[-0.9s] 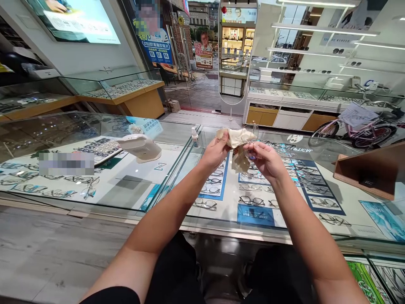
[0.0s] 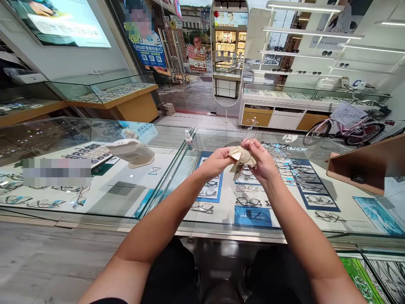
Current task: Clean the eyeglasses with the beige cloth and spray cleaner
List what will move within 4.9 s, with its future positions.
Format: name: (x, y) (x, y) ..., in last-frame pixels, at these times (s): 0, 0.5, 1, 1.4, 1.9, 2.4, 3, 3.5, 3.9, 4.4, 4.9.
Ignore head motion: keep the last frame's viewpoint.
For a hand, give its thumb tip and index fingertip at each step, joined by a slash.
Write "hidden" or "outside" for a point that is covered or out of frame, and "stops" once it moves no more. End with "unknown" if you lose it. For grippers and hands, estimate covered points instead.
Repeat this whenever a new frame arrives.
beige cleaning cloth: (241, 158) (239, 159) (237, 163) (237, 164) (237, 161) (234, 163) (234, 162) (236, 161) (233, 162) stops
left hand: (244, 158)/(243, 160) (247, 162)/(241, 157) (240, 149)/(240, 156) (245, 153)/(245, 152) (241, 150)/(245, 154) (240, 149)/(238, 157) (242, 155)/(239, 156) (239, 151)/(238, 159) (238, 149)/(235, 157) (239, 148)/(236, 157) (236, 145)/(233, 157)
right hand: (249, 142)/(246, 146) (233, 154)/(240, 146) (240, 149)/(239, 146) (243, 145)/(239, 147) (243, 146)/(239, 149) stops

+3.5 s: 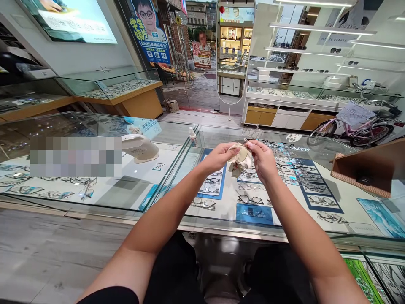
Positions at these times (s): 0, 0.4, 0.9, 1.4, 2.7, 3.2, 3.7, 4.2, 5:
beige cleaning cloth: (240, 158) (237, 159) (236, 158) (234, 159) (235, 168) (231, 163) (232, 162) (233, 161) (233, 156)
thin metal-framed eyeglasses: (249, 139) (248, 140) (247, 140) (246, 140) (236, 163) (231, 160) (233, 163) stops
left hand: (243, 148)/(242, 156) (243, 146)/(239, 155) (243, 145)/(240, 154) (241, 142)/(237, 155) (237, 152)/(236, 157) (237, 144)/(233, 150) (240, 145)/(236, 153) (242, 149)/(238, 153) (237, 144)/(235, 144)
right hand: (247, 144)/(246, 146) (245, 145)/(243, 146) (246, 144)/(244, 145) (245, 145)/(244, 146) (241, 166)/(240, 168) (238, 156)/(239, 161) (237, 161)/(237, 165) (236, 159)/(238, 163) (238, 157)/(240, 162)

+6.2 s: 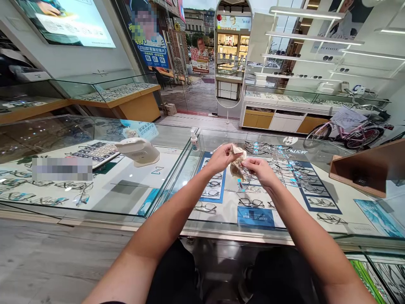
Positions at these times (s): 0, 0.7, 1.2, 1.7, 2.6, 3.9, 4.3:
beige cleaning cloth: (238, 161) (239, 157) (247, 165) (246, 169) (244, 169) (223, 163) (217, 167)
thin metal-framed eyeglasses: (241, 167) (243, 163) (249, 153) (247, 154) (247, 152) (260, 147) (259, 144)
left hand: (245, 155)/(239, 156) (242, 148)/(242, 155) (250, 160)/(248, 167) (256, 167)/(252, 163) (253, 164)/(244, 165) (226, 136)/(216, 151) (235, 147)/(236, 137)
right hand: (240, 163)/(241, 167) (243, 161)/(243, 165) (254, 151)/(252, 153) (251, 153)/(248, 154) (250, 153)/(247, 154) (269, 143)/(264, 145) (274, 142)/(271, 143)

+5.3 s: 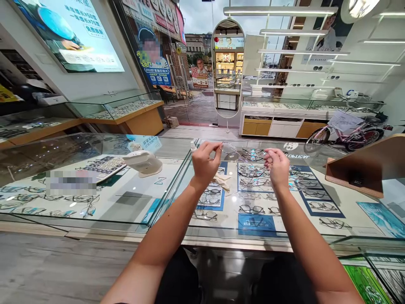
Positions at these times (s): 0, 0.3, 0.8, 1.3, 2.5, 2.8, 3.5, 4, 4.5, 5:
thin metal-framed eyeglasses: (244, 155) (236, 137) (244, 101) (245, 99) outside hidden hidden outside (244, 143) (237, 153)
left hand: (221, 147)/(223, 146) (214, 129)/(215, 128) (216, 97)/(216, 94) (215, 97)/(215, 90) outside unknown
right hand: (269, 151)/(262, 153) (261, 145)/(256, 143) (276, 101)/(271, 96) (277, 101)/(274, 90) unknown

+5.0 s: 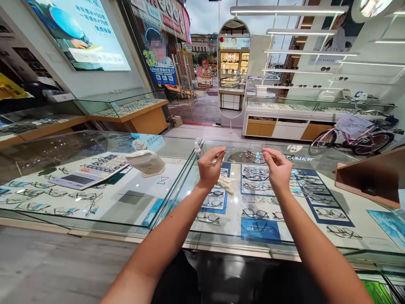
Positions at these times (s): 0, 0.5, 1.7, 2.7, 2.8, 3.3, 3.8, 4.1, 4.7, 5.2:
thin metal-framed eyeglasses: (244, 155) (243, 157) (237, 163) (240, 160) (245, 161) (249, 158) (276, 157) (277, 159) (276, 159) hidden
left hand: (225, 152)/(226, 150) (226, 154)/(228, 150) (230, 156)/(234, 154) (237, 157)/(234, 160) (244, 164)/(241, 166) (243, 159)/(241, 161) (258, 154)/(258, 154) (259, 161)/(260, 160) (259, 160)/(260, 161) (260, 156)/(260, 156)
right hand: (265, 153)/(263, 150) (265, 152)/(264, 152) (245, 172)/(244, 174) (245, 166)/(246, 167) (246, 165)/(245, 166) (260, 158)/(260, 166) (296, 145)/(301, 161) (295, 144)/(299, 160) (293, 144)/(297, 161) (300, 143)/(295, 161)

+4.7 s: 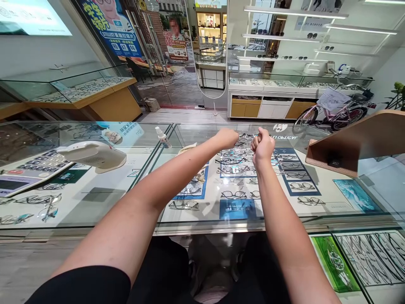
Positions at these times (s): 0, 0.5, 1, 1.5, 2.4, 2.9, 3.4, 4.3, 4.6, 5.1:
black-framed eyeglasses: hidden (243, 139) (241, 139) (216, 137) (211, 141) (217, 144) (221, 149) (192, 130) (204, 138) (219, 143)
left hand: (232, 145)/(233, 145) (233, 140)/(234, 139) (231, 136)/(232, 136) (211, 137)/(210, 141) (200, 145)/(200, 148) (205, 150)/(204, 152) (209, 153)/(210, 154) (183, 135)/(183, 139) (194, 142)/(195, 144) (206, 153)/(208, 153)
right hand: (260, 125)/(265, 143) (266, 123)/(262, 144) (261, 123)/(259, 146) (224, 138)/(229, 150) (215, 147)/(219, 149) (227, 139)/(233, 133) (216, 149)/(226, 143) (220, 147)/(221, 150) (214, 149)/(216, 141) (204, 158)/(204, 152)

